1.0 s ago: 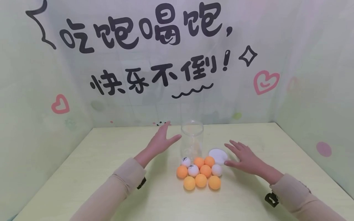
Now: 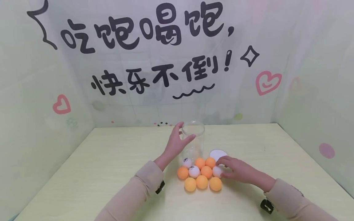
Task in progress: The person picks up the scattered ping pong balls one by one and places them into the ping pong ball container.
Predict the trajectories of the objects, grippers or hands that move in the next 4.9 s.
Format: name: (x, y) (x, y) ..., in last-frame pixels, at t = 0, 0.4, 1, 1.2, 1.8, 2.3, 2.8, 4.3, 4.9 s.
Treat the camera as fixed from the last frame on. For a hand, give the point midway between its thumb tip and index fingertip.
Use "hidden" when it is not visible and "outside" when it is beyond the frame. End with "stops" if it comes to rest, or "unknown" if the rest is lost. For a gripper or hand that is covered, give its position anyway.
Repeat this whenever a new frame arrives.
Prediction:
white ping pong ball: (217, 172) (218, 171) (218, 172) (218, 172) (218, 171) (219, 172) (221, 171) (211, 133) (199, 122)
right hand: (213, 170) (212, 172) (213, 172) (213, 172) (213, 172) (213, 172) (215, 170) (207, 135) (195, 123)

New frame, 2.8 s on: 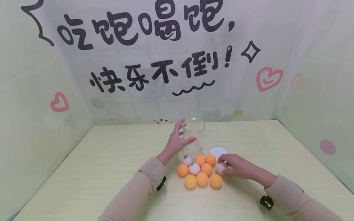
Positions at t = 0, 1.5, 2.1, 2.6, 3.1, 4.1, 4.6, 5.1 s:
white ping pong ball: (221, 168) (210, 129) (196, 118) (184, 125) (183, 129) (181, 139) stops
right hand: (216, 167) (207, 132) (195, 120) (185, 125) (183, 127) (201, 133) (200, 153) (200, 157)

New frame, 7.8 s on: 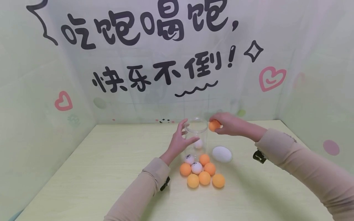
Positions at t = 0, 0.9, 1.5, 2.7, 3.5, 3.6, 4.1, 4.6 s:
orange ping pong ball: (214, 125) (206, 121) (199, 123) (196, 153) stops
right hand: (208, 127) (199, 121) (193, 125) (192, 127) (204, 145) (204, 150) (209, 178) (215, 182)

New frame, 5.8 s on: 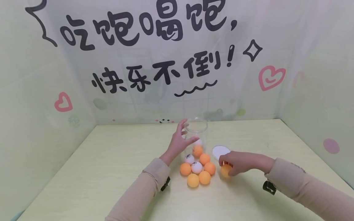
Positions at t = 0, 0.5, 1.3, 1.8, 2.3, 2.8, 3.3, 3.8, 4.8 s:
yellow-orange ping pong ball: (227, 171) (227, 165) (225, 158) (222, 150) (219, 143) (216, 137) (214, 132) (210, 126) (202, 123)
right hand: (221, 170) (220, 167) (219, 159) (215, 151) (212, 144) (210, 138) (207, 134) (203, 128) (195, 124)

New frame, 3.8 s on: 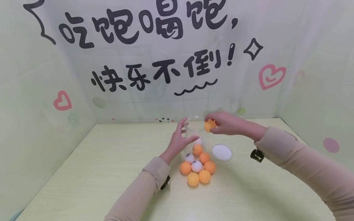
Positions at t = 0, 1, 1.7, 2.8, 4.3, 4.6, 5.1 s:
yellow-orange ping pong ball: (210, 126) (201, 122) (196, 133) (199, 146) stops
orange ping pong ball: (210, 167) (210, 167) (210, 167) (210, 167) (214, 174) (215, 174) (215, 167)
right hand: (203, 127) (195, 123) (191, 127) (196, 138) (208, 173) (209, 173) (208, 168)

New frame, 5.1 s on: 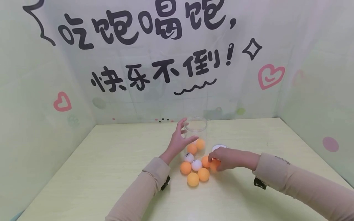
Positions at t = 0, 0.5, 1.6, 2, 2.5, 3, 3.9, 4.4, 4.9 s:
orange ping pong ball: (216, 165) (214, 158) (209, 133) (206, 123) (203, 122) (200, 122) (190, 138) stops
right hand: (209, 166) (207, 159) (202, 134) (199, 124) (196, 122) (193, 122) (187, 125) (190, 123) (199, 134)

